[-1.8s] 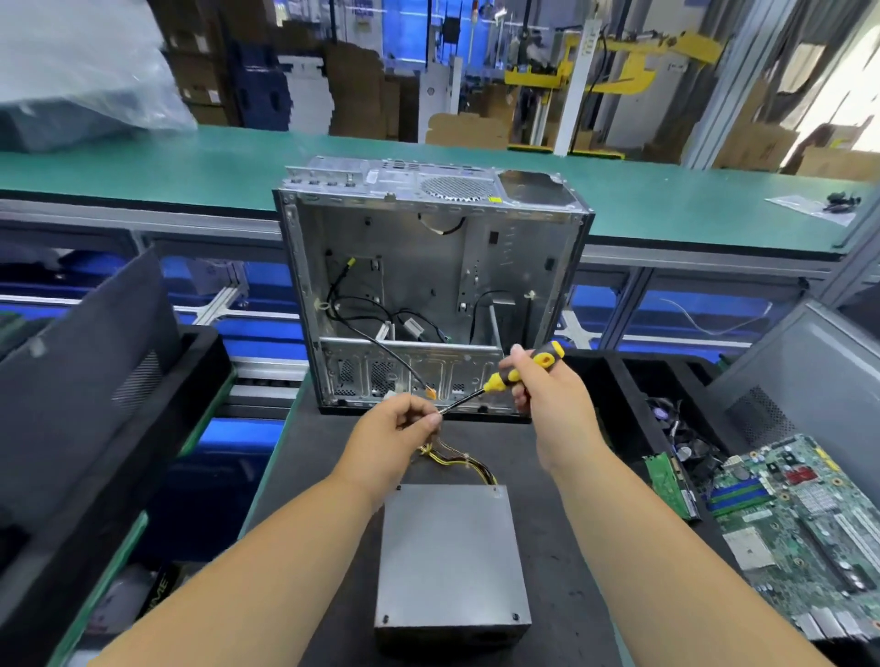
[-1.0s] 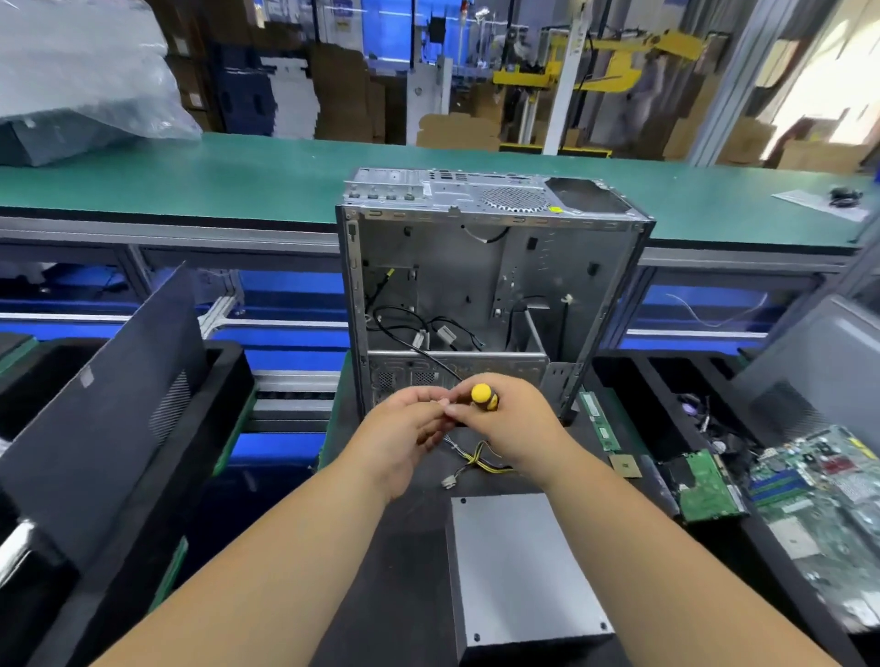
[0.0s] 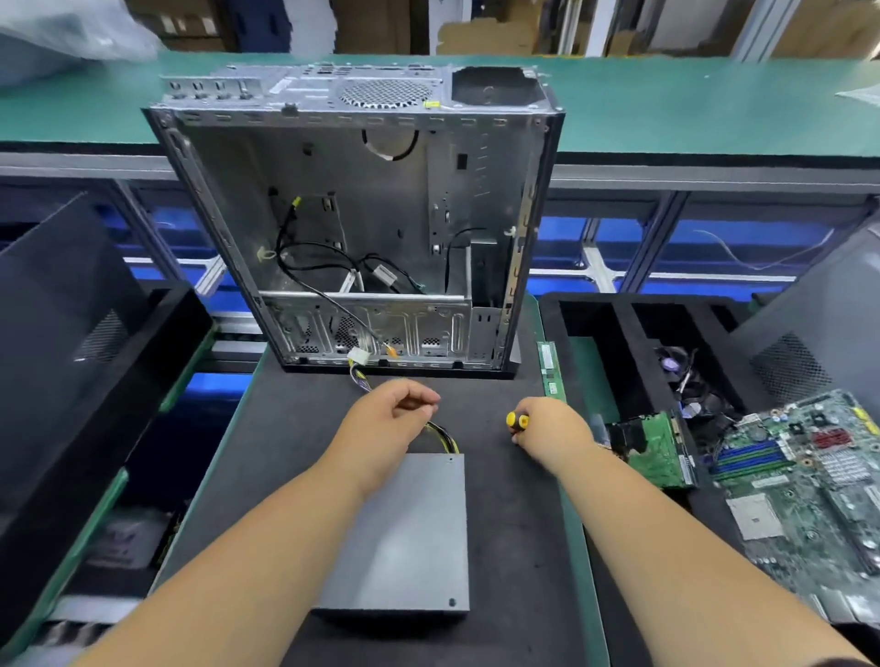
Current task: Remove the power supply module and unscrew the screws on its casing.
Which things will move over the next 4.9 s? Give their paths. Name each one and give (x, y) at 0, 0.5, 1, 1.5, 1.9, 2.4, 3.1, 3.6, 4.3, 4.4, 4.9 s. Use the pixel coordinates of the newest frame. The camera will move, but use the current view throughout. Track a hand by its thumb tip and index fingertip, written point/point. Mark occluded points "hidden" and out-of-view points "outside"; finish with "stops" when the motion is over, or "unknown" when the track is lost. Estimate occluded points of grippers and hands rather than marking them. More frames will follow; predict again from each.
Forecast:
yellow and black screwdriver: (517, 421) (514, 419) (492, 354) (375, 369) (330, 392) (306, 400) (313, 395) (323, 392) (316, 398) (325, 391) (335, 391)
left hand: (425, 410)/(437, 402) (411, 410)/(424, 402) (357, 424)/(377, 406) (342, 471)/(343, 448) (343, 471)/(341, 456) (344, 468)/(338, 457) (347, 455)/(330, 463) (347, 465)/(338, 454) stops
right hand: (519, 433)/(519, 427) (515, 431)/(513, 420) (480, 350)/(474, 374) (383, 318)/(341, 352) (336, 337)/(299, 375) (301, 360)/(277, 392) (306, 352)/(310, 370) (327, 334)/(305, 382) (301, 342)/(309, 366) (313, 334)/(316, 359) (336, 335)/(319, 390)

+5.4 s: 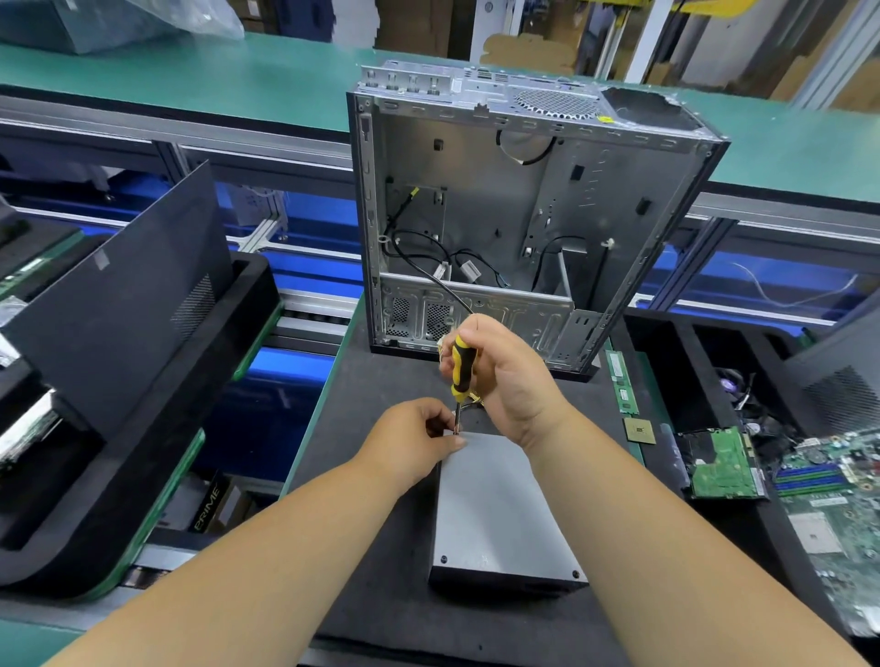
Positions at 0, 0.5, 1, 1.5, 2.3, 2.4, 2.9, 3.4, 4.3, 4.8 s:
right hand: (458, 338)/(457, 350) (476, 330)/(460, 355) (483, 316)/(471, 338) (482, 320)/(462, 342) (477, 326)/(466, 353) (471, 330)/(467, 356) (481, 316)/(468, 343) (476, 318)/(464, 337) (478, 310)/(448, 344) (481, 325)/(482, 344)

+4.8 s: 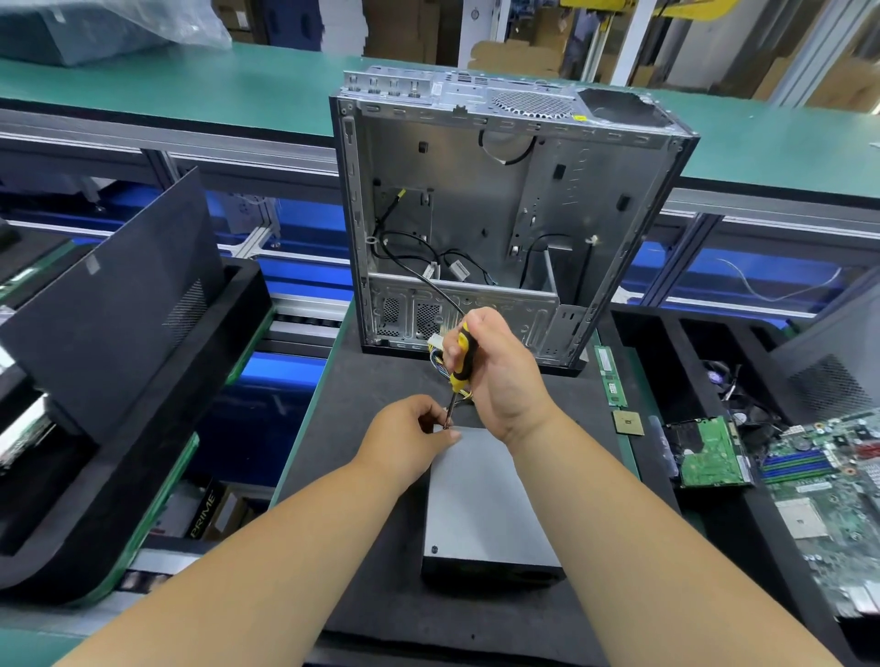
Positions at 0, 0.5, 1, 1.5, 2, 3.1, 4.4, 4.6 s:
right hand: (466, 318)/(467, 337) (479, 313)/(447, 338) (472, 315)/(443, 334) (467, 314)/(443, 332) (465, 316)/(460, 339) (471, 310)/(443, 340) (451, 316)/(440, 327) (468, 311)/(451, 331)

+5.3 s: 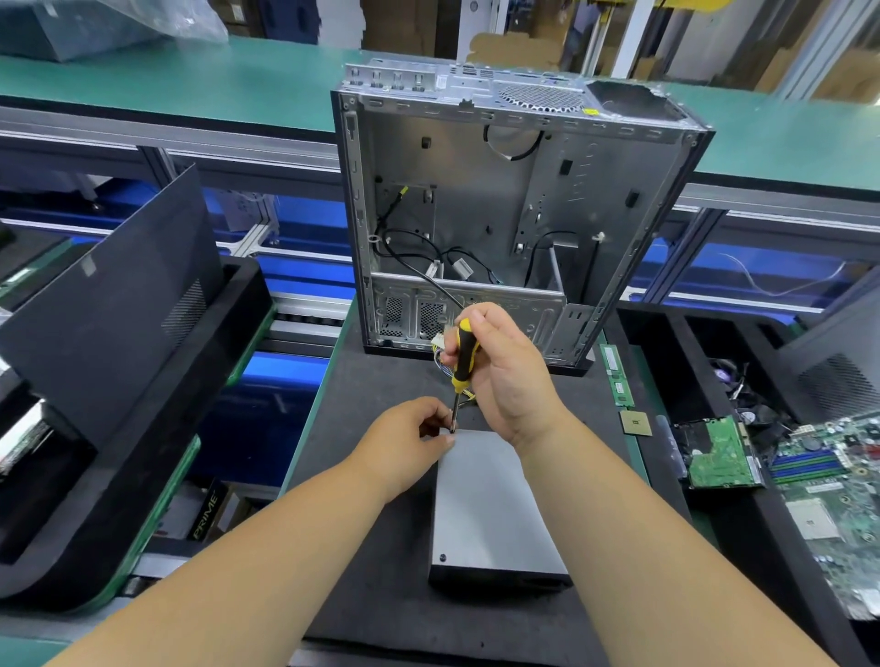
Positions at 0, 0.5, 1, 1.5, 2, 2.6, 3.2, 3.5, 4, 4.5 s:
yellow and black screwdriver: (463, 360) (468, 364) (466, 359) (469, 361) (478, 364) (479, 363) (510, 344) (578, 347) (635, 379) (624, 415)
left hand: (451, 436)/(450, 431) (450, 439)/(452, 430) (457, 429)/(451, 428) (457, 425)/(448, 424) (453, 425)/(446, 423) (457, 424)/(444, 423) (446, 405)/(441, 407) (490, 381)/(499, 385) (592, 370)/(598, 386) (570, 386)/(582, 387)
right hand: (467, 317)/(456, 328) (473, 317)/(467, 334) (478, 317)/(453, 325) (475, 315)/(461, 331) (490, 317)/(479, 337) (465, 349)/(474, 341) (518, 326)/(523, 303) (538, 355)/(543, 326) (593, 381)/(600, 377) (616, 425)/(618, 428)

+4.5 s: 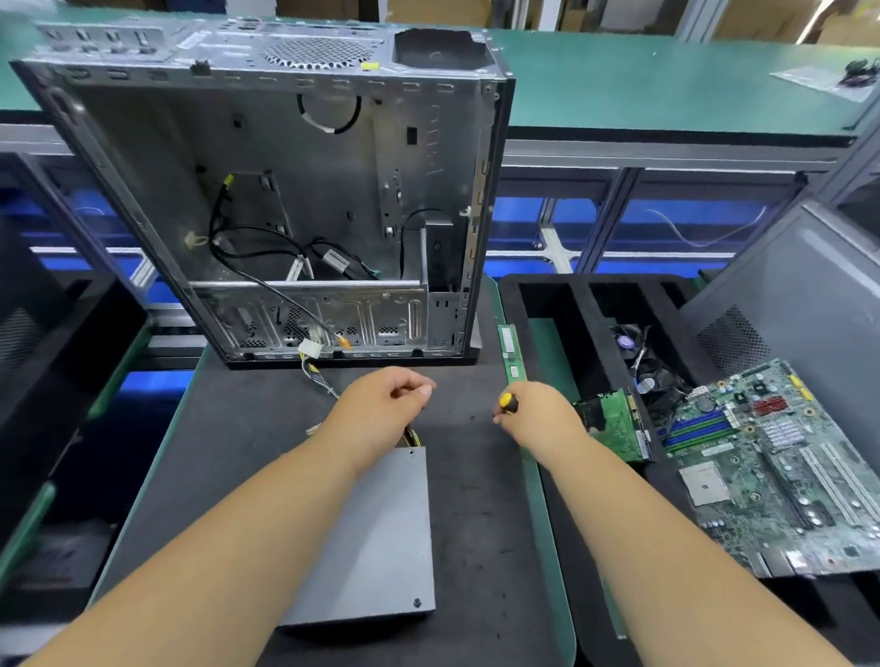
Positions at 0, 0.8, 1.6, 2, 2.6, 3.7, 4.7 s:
yellow and black screwdriver: (507, 403) (503, 368) (420, 595) (417, 611) (397, 599) (419, 567) (416, 580)
left hand: (425, 387)/(438, 386) (389, 421)/(406, 414) (408, 645)/(410, 595) (416, 625)/(412, 613) (420, 618)/(410, 612) stops
right hand: (500, 415)/(501, 418) (472, 367)/(487, 383) (434, 515)/(420, 556) (430, 538)/(411, 584) (392, 535)/(399, 551) (436, 463)/(398, 534) (436, 487)/(380, 539)

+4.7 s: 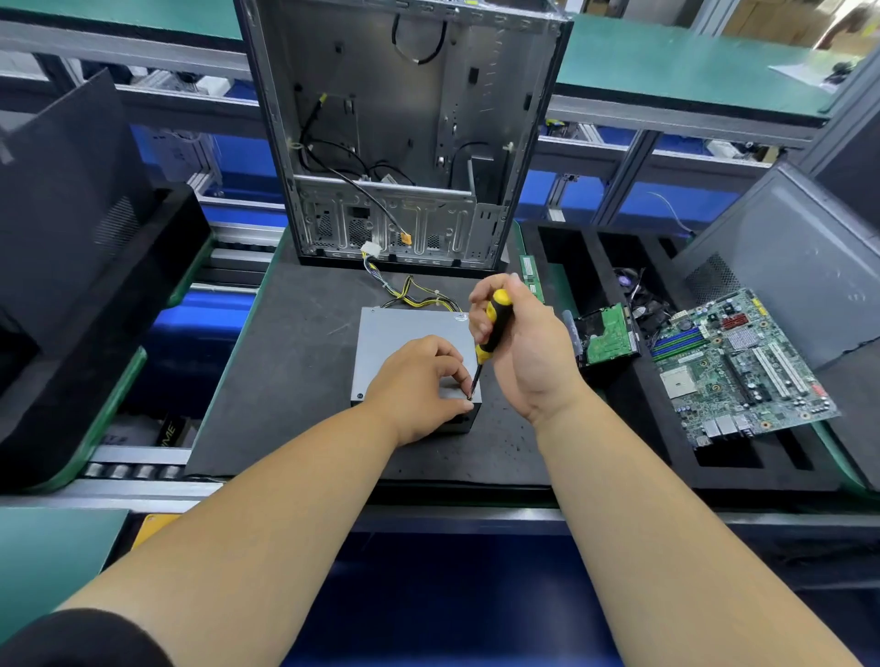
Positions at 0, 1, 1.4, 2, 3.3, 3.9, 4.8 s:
right hand: (507, 278)/(473, 302) (493, 286)/(491, 312) (507, 280)/(474, 303) (503, 274)/(475, 316) (497, 284)/(479, 309) (492, 288)/(492, 313) (505, 287)/(499, 310)

